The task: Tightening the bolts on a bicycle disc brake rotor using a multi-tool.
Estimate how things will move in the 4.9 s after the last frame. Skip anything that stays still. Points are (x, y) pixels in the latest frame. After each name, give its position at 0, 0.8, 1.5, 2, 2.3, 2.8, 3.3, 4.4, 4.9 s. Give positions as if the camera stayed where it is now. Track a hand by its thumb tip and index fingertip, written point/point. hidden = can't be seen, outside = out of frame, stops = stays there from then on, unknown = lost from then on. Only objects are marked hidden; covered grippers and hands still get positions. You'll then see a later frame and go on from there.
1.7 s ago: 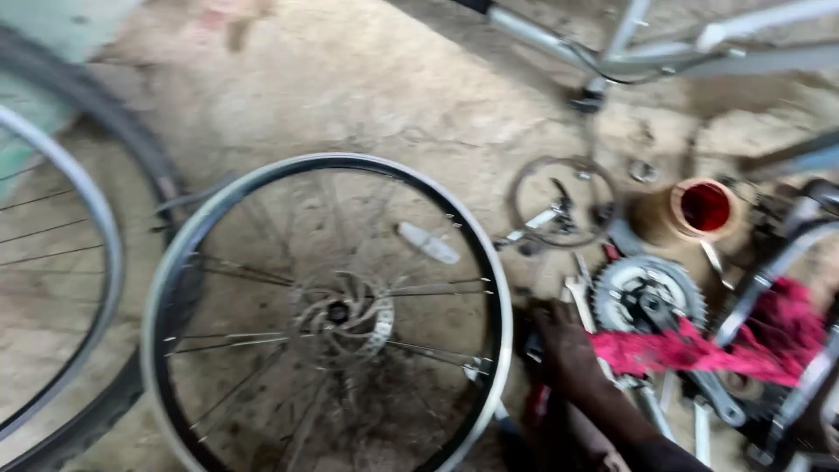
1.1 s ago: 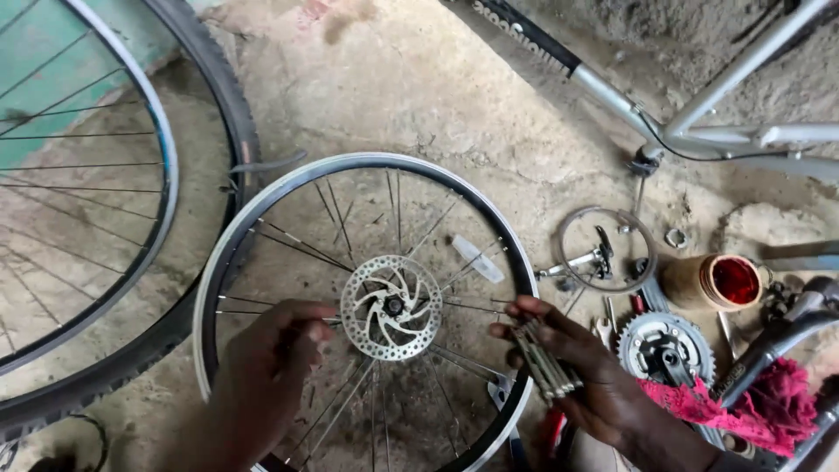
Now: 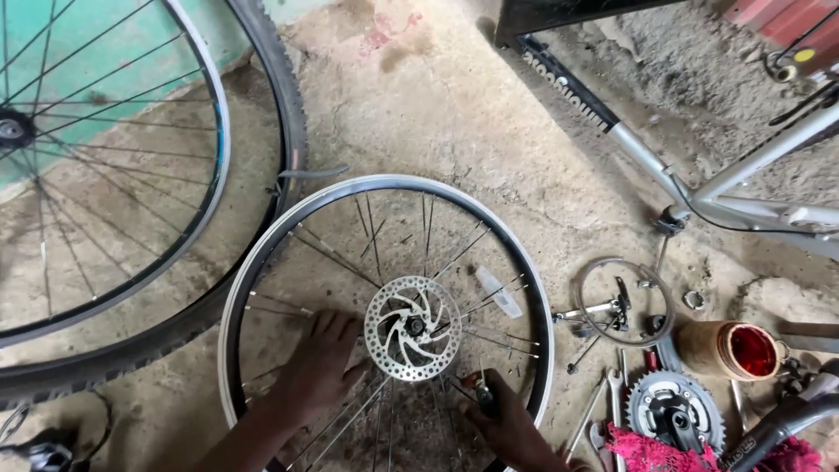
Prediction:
black and silver bicycle wheel with disc rotor: (412, 326) (411, 316) (472, 229) (515, 265) (460, 194) (405, 175) (439, 178) (458, 162) (391, 114)
folding multi-tool: (484, 396) (477, 452) outside outside outside outside hidden hidden hidden
left hand: (365, 363)/(361, 316) (314, 401)/(311, 384) outside unknown
right hand: (465, 405)/(467, 383) outside/(465, 424) outside outside outside unknown

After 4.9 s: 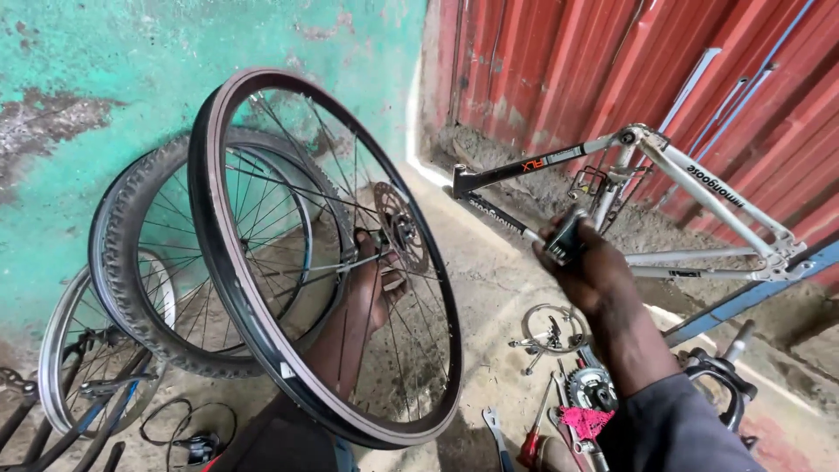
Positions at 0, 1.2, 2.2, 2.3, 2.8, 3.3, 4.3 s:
black and silver bicycle wheel with disc rotor: (397, 231) (411, 276) (420, 285) stops
folding multi-tool: (565, 239) (487, 278) (475, 280) (476, 282) (476, 282) (477, 284) (480, 293)
left hand: (363, 234)/(388, 247) (383, 254)/(399, 277) (397, 261)/(404, 288) stops
right hand: (590, 219)/(564, 215) (488, 264)/(481, 252) (452, 281)/(456, 280) (454, 281)/(456, 279) (452, 284)/(455, 279) (456, 283)/(453, 278) (477, 275)/(469, 287)

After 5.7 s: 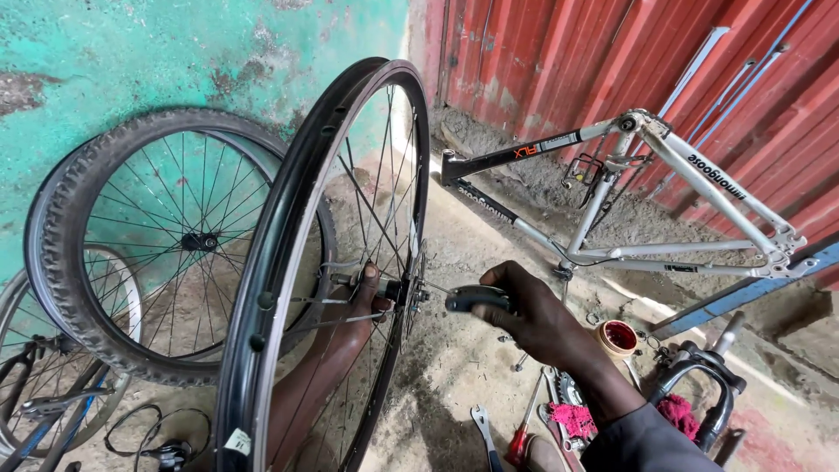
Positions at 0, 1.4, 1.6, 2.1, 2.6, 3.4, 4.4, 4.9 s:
right hand: (474, 310)/(484, 287) (482, 303)/(483, 275) (493, 268)/(485, 294) (483, 302)/(490, 273) (479, 323)/(491, 272) (504, 269)/(494, 268) (484, 307)/(487, 269) (491, 293)/(481, 294)

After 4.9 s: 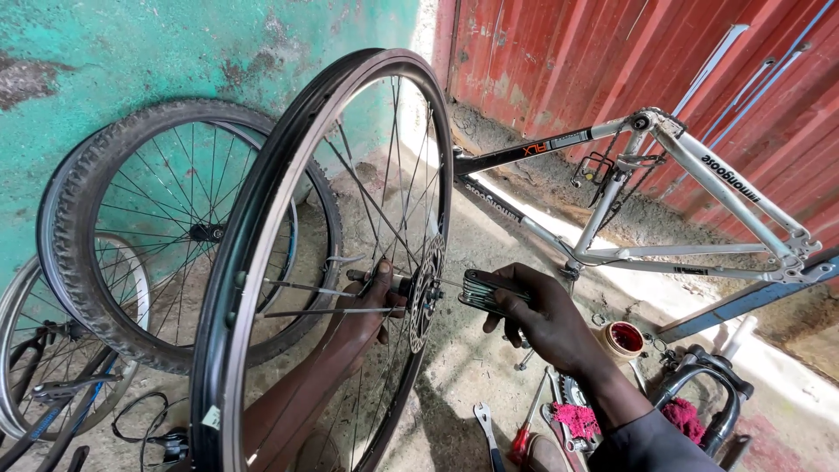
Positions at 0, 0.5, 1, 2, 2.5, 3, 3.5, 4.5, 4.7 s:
left hand: (386, 264)/(403, 294) (387, 270)/(401, 290) (382, 264)/(386, 284) (382, 271)/(394, 293) (387, 276)/(396, 296) (391, 273)/(403, 298) (388, 274)/(399, 294) stops
right hand: (499, 290)/(489, 292) (499, 282)/(486, 268) (485, 303)/(490, 279) (505, 277)/(495, 285) (491, 328)/(494, 282) (475, 318)/(484, 277) (499, 293)/(491, 283) (471, 333)/(486, 272) (478, 319)/(482, 279)

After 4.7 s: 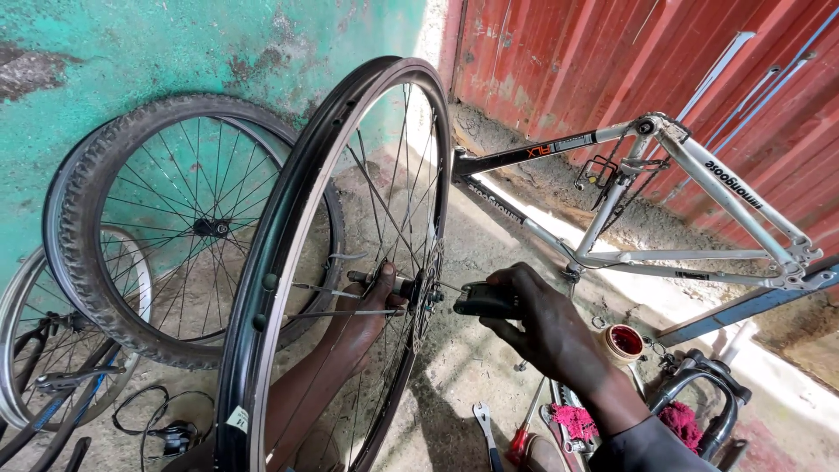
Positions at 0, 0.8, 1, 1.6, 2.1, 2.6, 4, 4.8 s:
folding multi-tool: (489, 300) (496, 300) (494, 307) (496, 309) (491, 306) (494, 314) (494, 312) (487, 317)
right hand: (482, 315)/(487, 275) (488, 314)/(497, 278) (498, 294)/(494, 289) (507, 282)/(488, 291) (480, 328)/(485, 288) (495, 294)/(489, 302) (477, 326)/(469, 298) (473, 337)/(462, 304)

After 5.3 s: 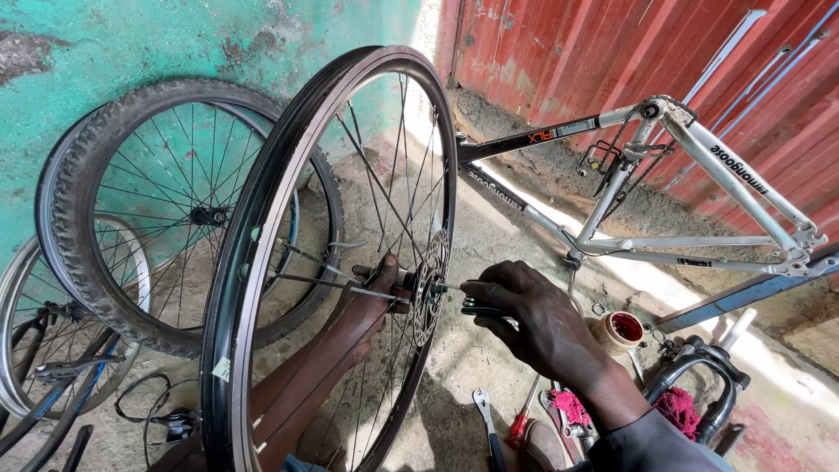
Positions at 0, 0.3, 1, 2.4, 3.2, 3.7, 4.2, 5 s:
right hand: (475, 321)/(467, 296) (476, 315)/(465, 290) (487, 292)/(492, 273) (480, 314)/(487, 273) (479, 331)/(483, 272) (491, 312)/(490, 300) (491, 300)/(483, 286) (479, 334)/(494, 280)

